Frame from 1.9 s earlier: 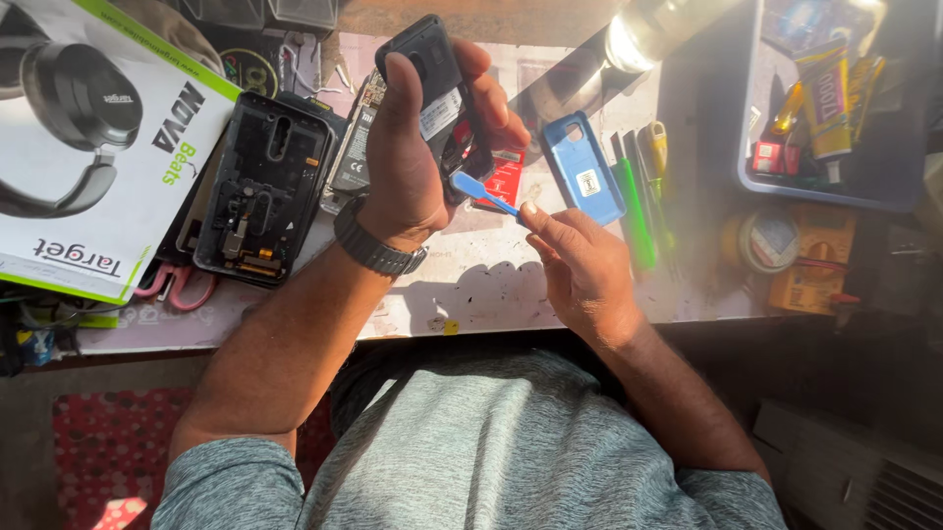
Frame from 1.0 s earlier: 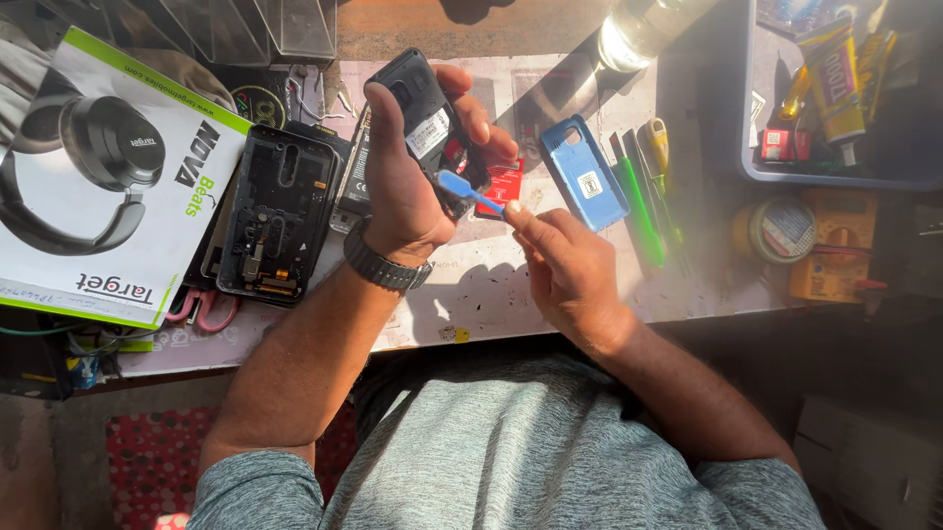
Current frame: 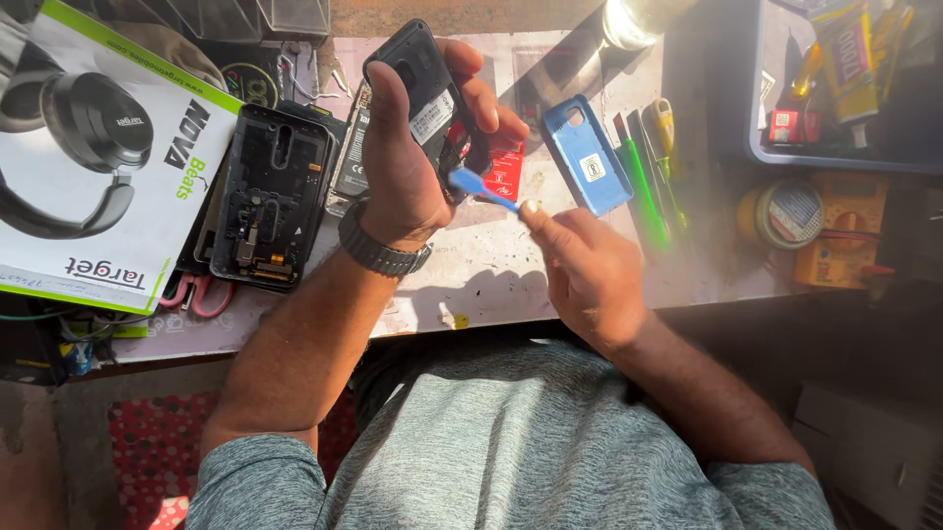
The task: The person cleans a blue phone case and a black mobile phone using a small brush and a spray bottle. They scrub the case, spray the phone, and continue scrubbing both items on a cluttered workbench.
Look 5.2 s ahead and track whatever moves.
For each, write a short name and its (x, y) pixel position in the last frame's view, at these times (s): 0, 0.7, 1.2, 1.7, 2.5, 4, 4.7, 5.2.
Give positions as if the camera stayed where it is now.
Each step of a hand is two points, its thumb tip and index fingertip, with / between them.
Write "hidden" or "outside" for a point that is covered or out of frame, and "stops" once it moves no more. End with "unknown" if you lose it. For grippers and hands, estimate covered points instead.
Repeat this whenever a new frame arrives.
black mobile phone: (432, 113) (408, 145) (423, 159) (439, 166) (438, 173) (451, 271) (453, 270) (462, 269)
small blue brush: (517, 209) (519, 215) (516, 215) (500, 230) (512, 258) (550, 233) (536, 253) (547, 246)
left hand: (360, 80)/(464, 77) (328, 104)/(447, 94) (339, 126)/(451, 111) (358, 137)/(475, 118) (362, 137)/(474, 126) (472, 281)/(513, 225) (490, 265)/(513, 223) (493, 290)/(524, 229)
right hand: (546, 214)/(528, 184) (546, 233)/(528, 204) (536, 247)/(527, 215) (527, 245)/(519, 215) (548, 258)/(534, 230) (571, 264)/(545, 242) (565, 264)/(544, 239) (569, 254)/(556, 237)

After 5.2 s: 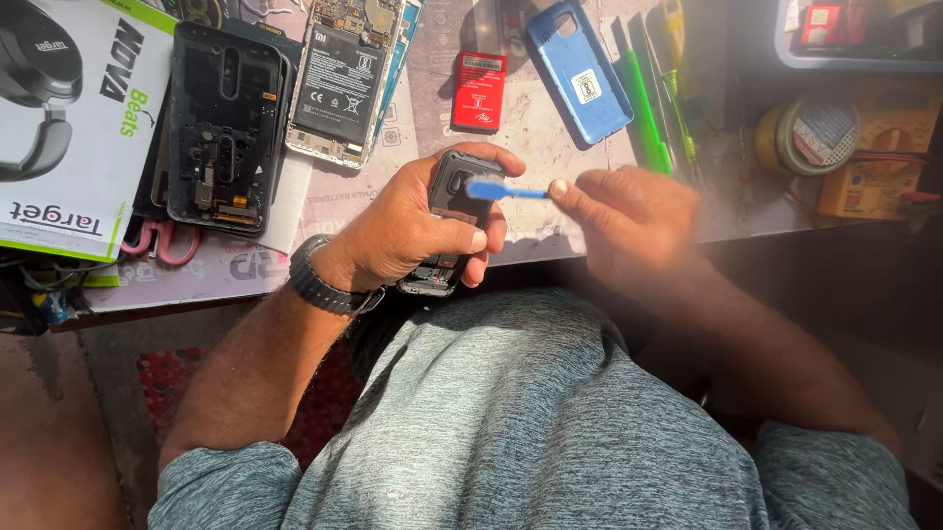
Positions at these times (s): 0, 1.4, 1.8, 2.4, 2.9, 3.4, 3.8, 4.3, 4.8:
black mobile phone: (451, 222) (455, 218) (459, 212) (463, 197) (459, 209) (464, 203) (462, 211) (463, 222) (445, 187)
small blue brush: (547, 194) (551, 189) (536, 185) (537, 170) (560, 177) (549, 178) (553, 183) (614, 166) (532, 238)
left hand: (484, 244)/(520, 175) (497, 240)/(520, 170) (488, 248)/(522, 161) (481, 230)/(510, 167) (479, 217)/(515, 171) (484, 218)/(521, 171) (486, 225)/(523, 181) (481, 197)/(508, 191) (459, 148)/(491, 162)
right hand: (572, 203)/(555, 183) (582, 198)/(557, 179) (562, 204)/(547, 181) (571, 206)/(537, 184) (570, 185)/(564, 154) (570, 188)/(565, 165) (574, 197)/(562, 184) (617, 168)/(612, 152) (564, 227)/(552, 218)

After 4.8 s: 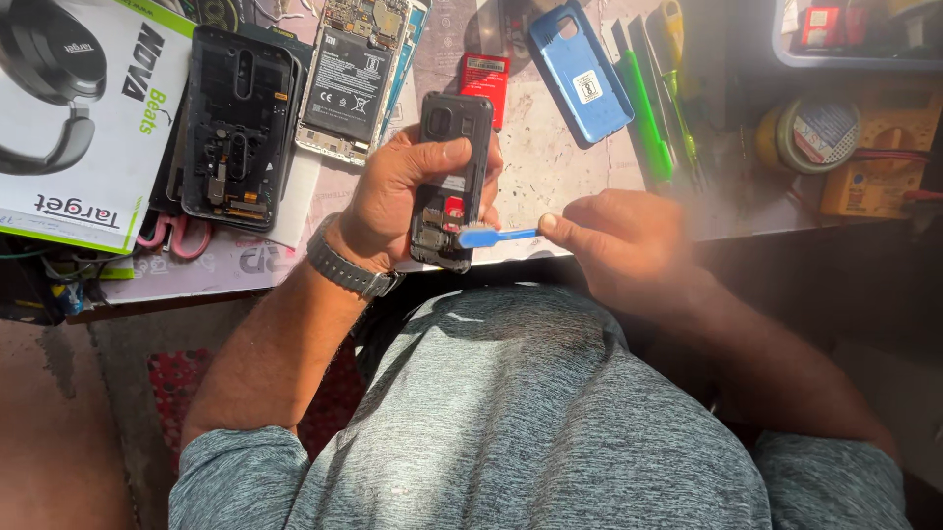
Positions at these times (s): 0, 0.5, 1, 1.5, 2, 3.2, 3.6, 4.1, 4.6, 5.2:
black mobile phone: (449, 183) (441, 148) (426, 155) (400, 149) (424, 138) (412, 128) (419, 129) (441, 126) (411, 135) (399, 135)
small blue brush: (535, 233) (541, 203) (524, 205) (583, 189) (530, 151) (503, 211) (505, 215) (490, 174) (516, 180) (507, 196)
left hand: (463, 144)/(495, 158) (375, 101)/(471, 103) (365, 127)/(454, 118) (316, 104)/(420, 104) (360, 108)/(449, 91) (343, 125)/(471, 121) (352, 129)/(478, 125) (378, 134)/(495, 105) (333, 134)/(472, 121) (321, 124)/(466, 118)
right hand: (565, 221)/(553, 212) (559, 216)/(549, 188) (544, 223)/(523, 200) (600, 205)/(596, 176) (496, 198)/(516, 129) (534, 206)/(513, 176) (542, 209)/(520, 183) (520, 212)/(502, 179) (532, 217)/(509, 191) (525, 219)/(507, 198)

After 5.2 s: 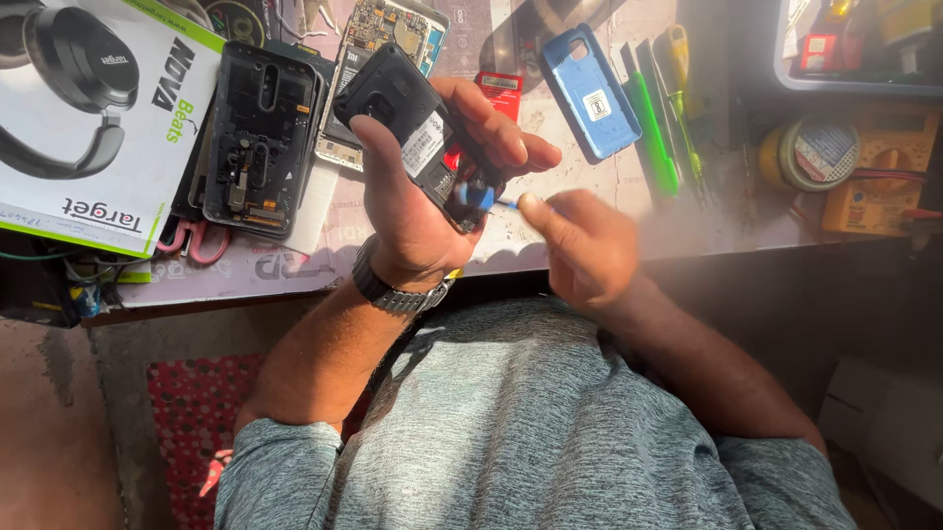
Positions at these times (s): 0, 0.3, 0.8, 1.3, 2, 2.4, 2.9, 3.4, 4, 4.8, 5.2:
black mobile phone: (421, 141) (424, 132) (437, 134) (452, 141) (445, 135) (432, 133) (437, 132) (428, 135) (432, 141) (443, 138) (459, 180)
small blue brush: (519, 205) (533, 177) (514, 230) (538, 203) (511, 230) (532, 187) (510, 233) (516, 225) (517, 205) (517, 187) (549, 172)
left hand: (348, 128)/(486, 128) (362, 138)/(487, 132) (366, 128)/(490, 126) (403, 120)/(510, 130) (369, 120)/(498, 128) (356, 125)/(489, 123) (349, 124)/(484, 121) (366, 122)/(491, 120) (362, 122)/(496, 129) (373, 119)/(503, 100) (485, 205)/(494, 82)
right hand: (535, 228)/(520, 206) (556, 206)/(536, 175) (556, 228)/(531, 198) (593, 226)/(553, 202) (543, 225)/(527, 194) (542, 227)/(526, 198) (547, 225)/(524, 193) (555, 225)/(529, 199) (532, 221)/(518, 194) (542, 223)/(517, 188) (586, 187)/(577, 152)

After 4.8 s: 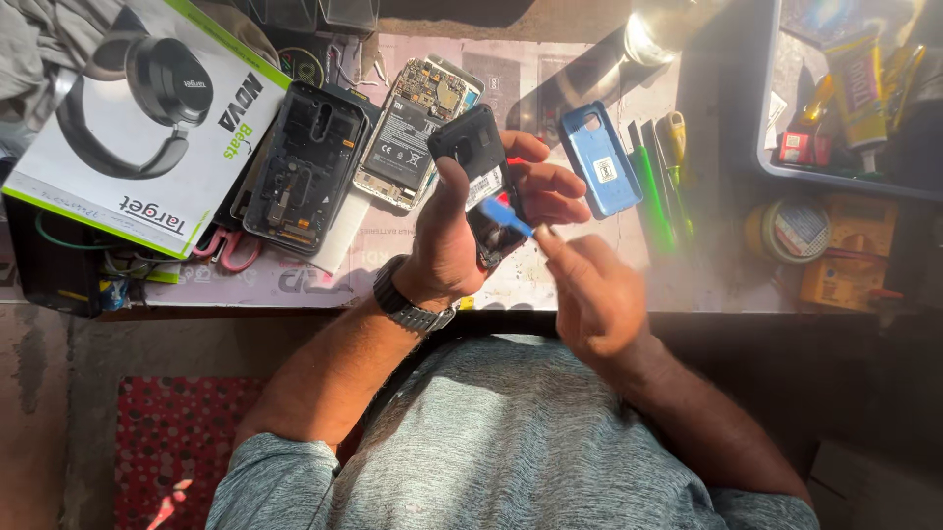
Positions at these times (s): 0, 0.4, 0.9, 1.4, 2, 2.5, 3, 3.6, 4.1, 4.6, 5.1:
black mobile phone: (483, 185) (487, 223) (487, 243) (494, 262) (507, 245) (504, 237) (517, 241) (505, 253) (501, 255) (486, 272) (471, 278)
small blue brush: (535, 234) (565, 223) (576, 221) (574, 242) (559, 245) (566, 232) (560, 251) (580, 240) (583, 244) (605, 237) (557, 239)
left hand: (432, 164)/(534, 160) (510, 246)/(523, 146) (496, 265)/(543, 192) (490, 284)/(549, 229) (498, 265)/(537, 204) (507, 256)/(536, 188) (508, 262)/(546, 196) (504, 271)/(556, 210) (501, 271)/(555, 213) (488, 291)/(537, 226) (477, 292)/(517, 237)
right hand: (554, 268)/(537, 234) (595, 239)/(592, 208) (599, 241)/(574, 217) (597, 241)/(581, 218) (595, 255)/(567, 228) (597, 252)/(572, 225) (593, 254)/(570, 227) (595, 253)/(582, 228) (600, 252)/(587, 228) (612, 262)/(610, 223) (568, 257)/(538, 236)

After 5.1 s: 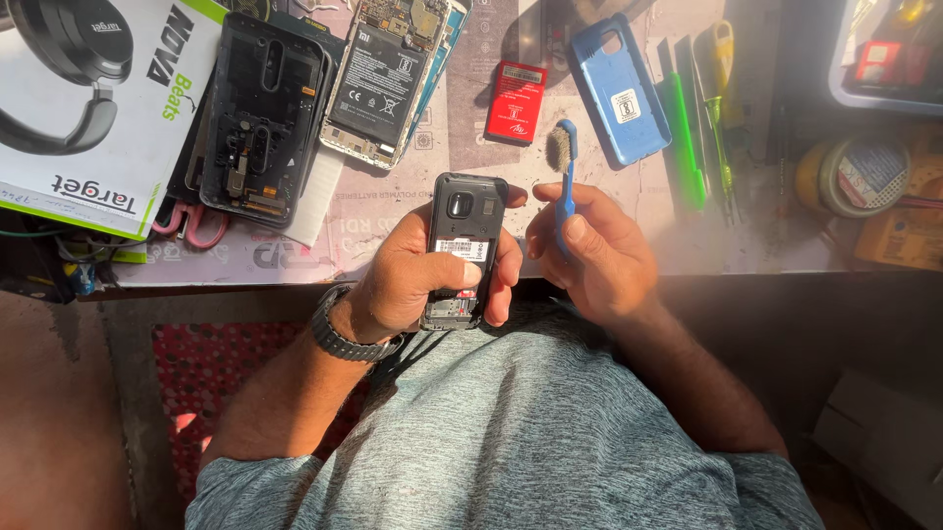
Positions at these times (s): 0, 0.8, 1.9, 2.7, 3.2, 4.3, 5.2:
black mobile phone: (463, 252) (468, 248) (510, 195) (505, 179) stops
small blue brush: (567, 197) (569, 202) (584, 202) (568, 195) (591, 181) (573, 194) (563, 202)
left hand: (469, 271)/(518, 198) (476, 239)/(518, 212) (525, 231)/(524, 161) stops
right hand: (579, 221)/(545, 191) (578, 224)/(547, 203) (600, 228)/(571, 191) (590, 231)/(552, 186) (601, 222)/(563, 175) (593, 227)/(561, 183) (591, 221)/(554, 180)

